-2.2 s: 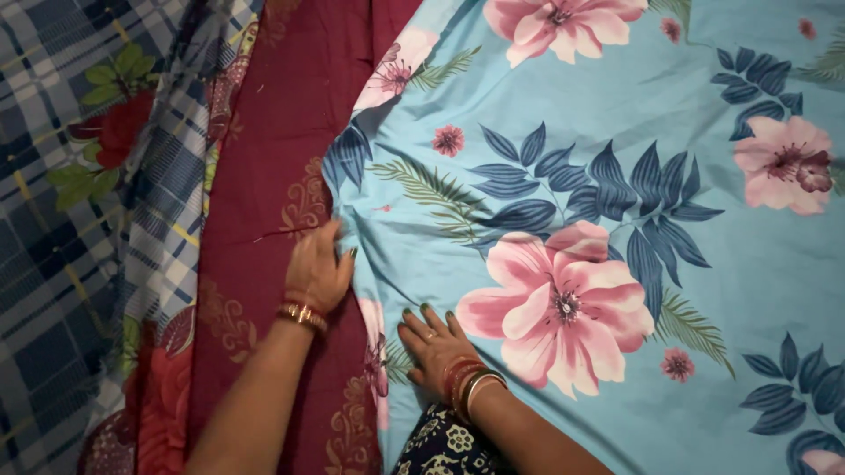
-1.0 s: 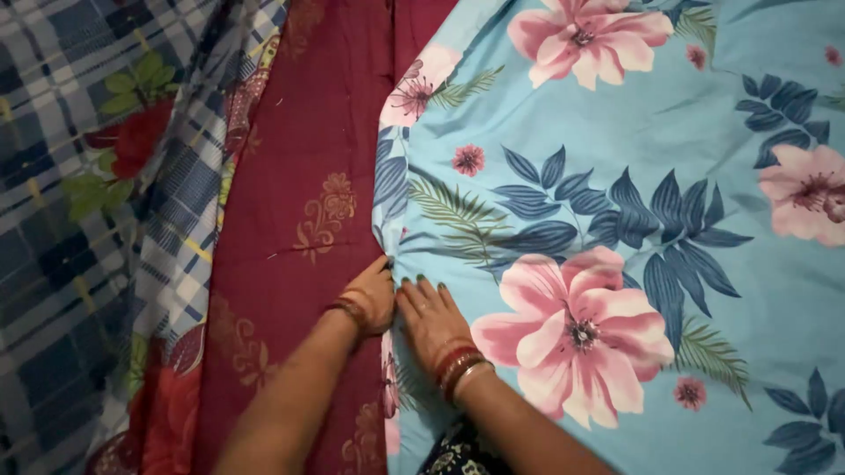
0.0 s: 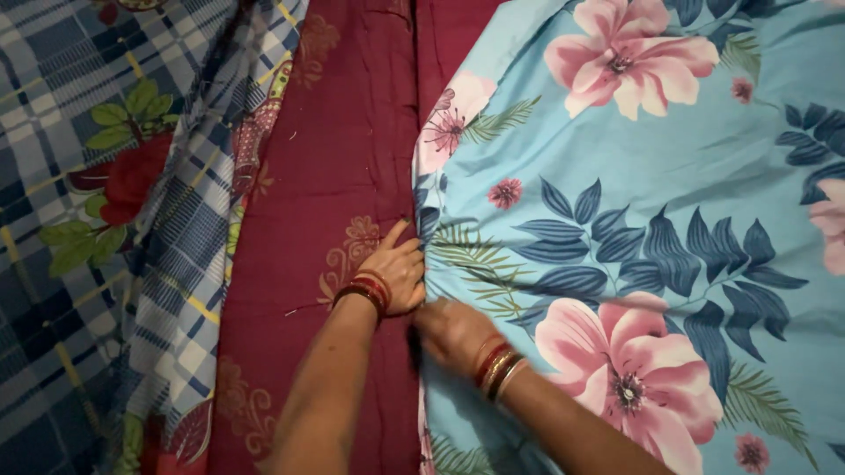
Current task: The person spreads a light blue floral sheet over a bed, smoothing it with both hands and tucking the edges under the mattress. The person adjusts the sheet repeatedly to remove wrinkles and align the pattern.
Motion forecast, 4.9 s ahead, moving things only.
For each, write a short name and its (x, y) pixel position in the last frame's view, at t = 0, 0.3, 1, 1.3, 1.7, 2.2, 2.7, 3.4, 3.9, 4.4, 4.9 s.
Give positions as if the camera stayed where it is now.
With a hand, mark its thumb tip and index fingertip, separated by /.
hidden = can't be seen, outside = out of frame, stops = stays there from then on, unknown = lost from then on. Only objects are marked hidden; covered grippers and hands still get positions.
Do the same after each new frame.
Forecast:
light blue floral bedsheet: (634, 251) (620, 240) (610, 218) (610, 216) (597, 211) (580, 211) (585, 208) (589, 203) (598, 210) (613, 219) (627, 219)
left hand: (421, 285)/(418, 268) (422, 281)/(418, 257) (420, 277)/(407, 247) (421, 270)/(417, 243) (420, 270)/(418, 236) (418, 267)/(417, 237) (419, 267)/(416, 238) (420, 268)/(416, 239) (421, 269)/(413, 242) stops
right hand: (429, 333)/(419, 316) (434, 234)/(429, 199) (415, 220)/(421, 204) (420, 215)/(424, 207) (437, 139)/(457, 105) (406, 90)/(407, 95) (412, 127)/(408, 111) (415, 148)/(420, 133) (417, 193)/(421, 180) (427, 212)/(419, 196) (422, 233)/(418, 216)

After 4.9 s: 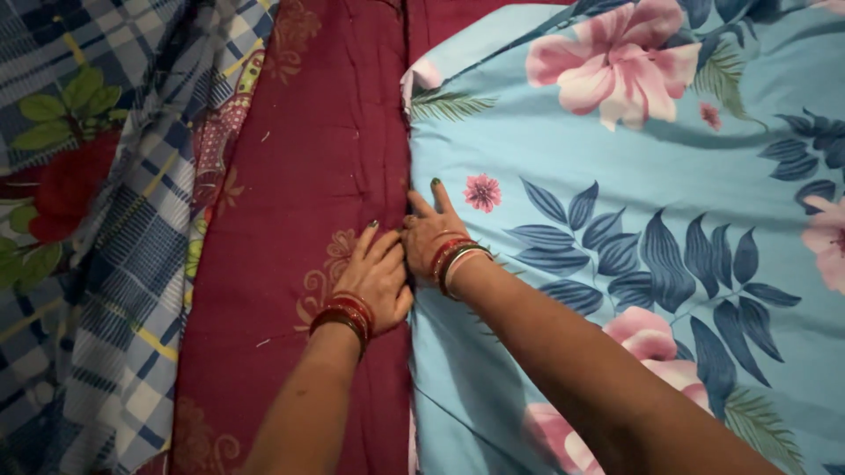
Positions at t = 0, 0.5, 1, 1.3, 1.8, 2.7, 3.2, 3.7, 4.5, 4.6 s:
light blue floral bedsheet: (634, 237) (645, 254) (642, 260) (645, 250) (654, 251) (652, 270) (683, 310) (714, 343) stops
dark maroon mattress with gold motifs: (304, 244) (304, 244) (304, 244) (304, 244) (304, 244) (304, 244) (304, 244) (296, 402) (305, 437) (301, 441)
left hand: (406, 288)/(398, 262) (405, 288)/(404, 259) (404, 288)/(403, 259) (405, 289)/(405, 260) (407, 284)/(408, 259) (410, 293)/(410, 260) outside outside outside outside
right hand: (411, 250)/(406, 229) (420, 307)/(414, 264) (408, 309)/(411, 259) (409, 311)/(413, 261) (407, 350)/(414, 287) (406, 379)/(408, 323) outside/(403, 453) outside outside outside

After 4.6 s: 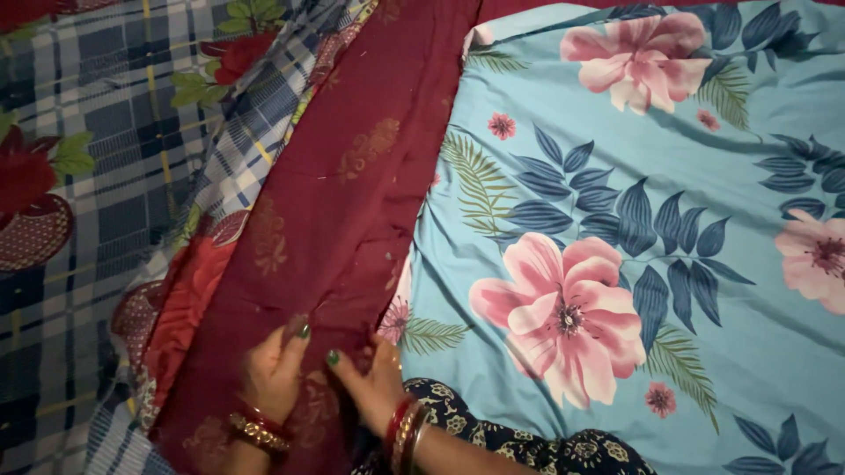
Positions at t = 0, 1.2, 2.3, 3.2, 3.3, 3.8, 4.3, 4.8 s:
light blue floral bedsheet: (627, 231) (627, 231) (647, 219) (623, 190) (625, 194) (617, 185) (612, 144) (614, 105)
dark maroon mattress with gold motifs: (333, 231) (346, 232) (355, 214) (356, 179) (340, 164) stops
left hand: (301, 335)/(306, 322) (367, 372)/(365, 366) (391, 346)/(380, 308) (445, 167)/(437, 170) (455, 142)/(445, 152) (499, 71)/(498, 50) (499, 32)/(493, 4) (503, 16)/outside
right hand: (336, 351)/(376, 329) (376, 324)/(371, 314) (409, 309)/(416, 304) (458, 156)/(456, 128) (459, 150)/(459, 121) (500, 72)/(506, 48) (493, 32)/outside (500, 13)/outside

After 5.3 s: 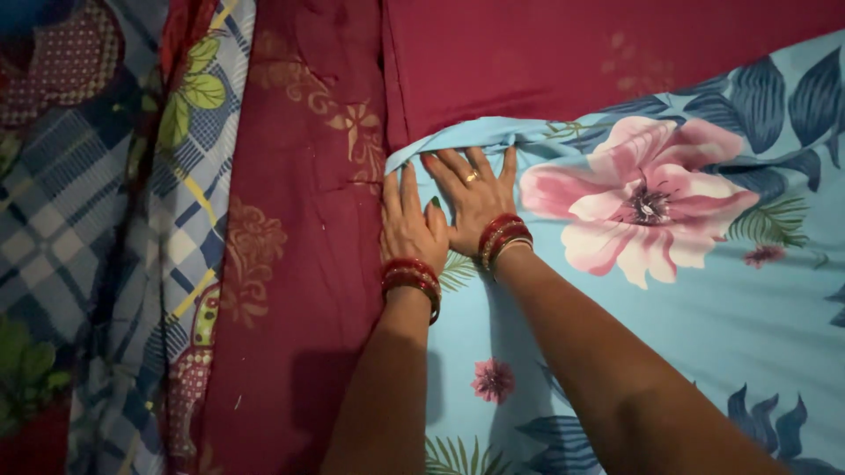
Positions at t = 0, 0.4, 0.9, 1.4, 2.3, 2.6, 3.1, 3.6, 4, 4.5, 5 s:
light blue floral bedsheet: (627, 290) (649, 264) (637, 258) (635, 253) (659, 222) (672, 185) (710, 173) (841, 119) outside outside outside
left hand: (432, 204)/(407, 161) (439, 202)/(401, 157) (431, 250)/(393, 224) (426, 205)/(396, 203) (357, 191)/(308, 144) (353, 192)/(307, 144) (351, 194)/(308, 146) (345, 195)/(303, 148) (345, 195)/(303, 146) (346, 192)/(304, 143) (349, 189)/(307, 141)
right hand: (429, 209)/(428, 155) (436, 209)/(428, 156) (424, 210)/(429, 153) (428, 207)/(431, 155) (430, 208)/(436, 160) (429, 208)/(436, 161) (428, 209)/(433, 160) (440, 199)/(434, 157) (534, 133)/(536, 87) (582, 206)/(592, 189) (573, 248)/(568, 236)

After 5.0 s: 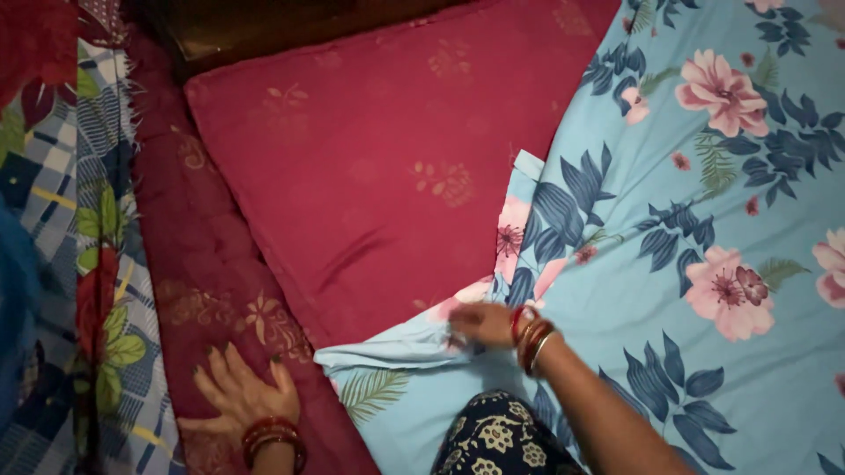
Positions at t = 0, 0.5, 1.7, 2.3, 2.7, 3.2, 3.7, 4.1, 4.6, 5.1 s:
light blue floral bedsheet: (673, 270) (648, 250) hidden (457, 254) (472, 220) (467, 209) (466, 143) (460, 136) (398, 134) (385, 148)
left hand: (276, 363)/(228, 346) (277, 364)/(229, 346) (279, 360)/(229, 344) (283, 362)/(229, 346) (279, 359)/(227, 349) (277, 369)/(226, 351) (333, 195)/(263, 157) (208, 145)/(205, 144) (94, 60)/(73, 39) (252, 115)/(217, 90)
right hand: (457, 321)/(455, 309) (491, 234)/(514, 228) unknown

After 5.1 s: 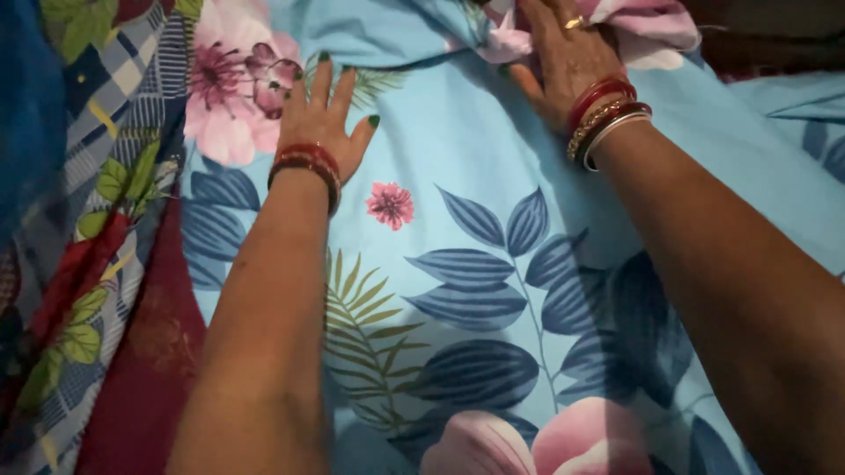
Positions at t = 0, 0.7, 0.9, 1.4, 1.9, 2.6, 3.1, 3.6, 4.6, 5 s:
light blue floral bedsheet: (515, 264) (514, 227) (518, 223) (527, 227) (536, 222) (546, 225) (538, 218) (530, 216) (512, 257) (571, 319)
left hand: (371, 123)/(346, 68) (357, 37)/(323, 47) (350, 42)/(327, 56) (326, 45)/(333, 55) (335, 28)/(330, 53) (311, 35)/(309, 50) (311, 56)/(306, 53) (312, 122)/(312, 121) (299, 226)/(304, 215) (302, 306)/(275, 266)
right hand: (518, 73)/outside (504, 93)/(495, 64) (499, 93)/(511, 57) (448, 115)/(460, 66) (416, 82)/(451, 49) (436, 67)/(464, 32) (426, 83)/(457, 46) (429, 89)/(458, 48) (433, 130)/(453, 67) (347, 373)/(341, 308)

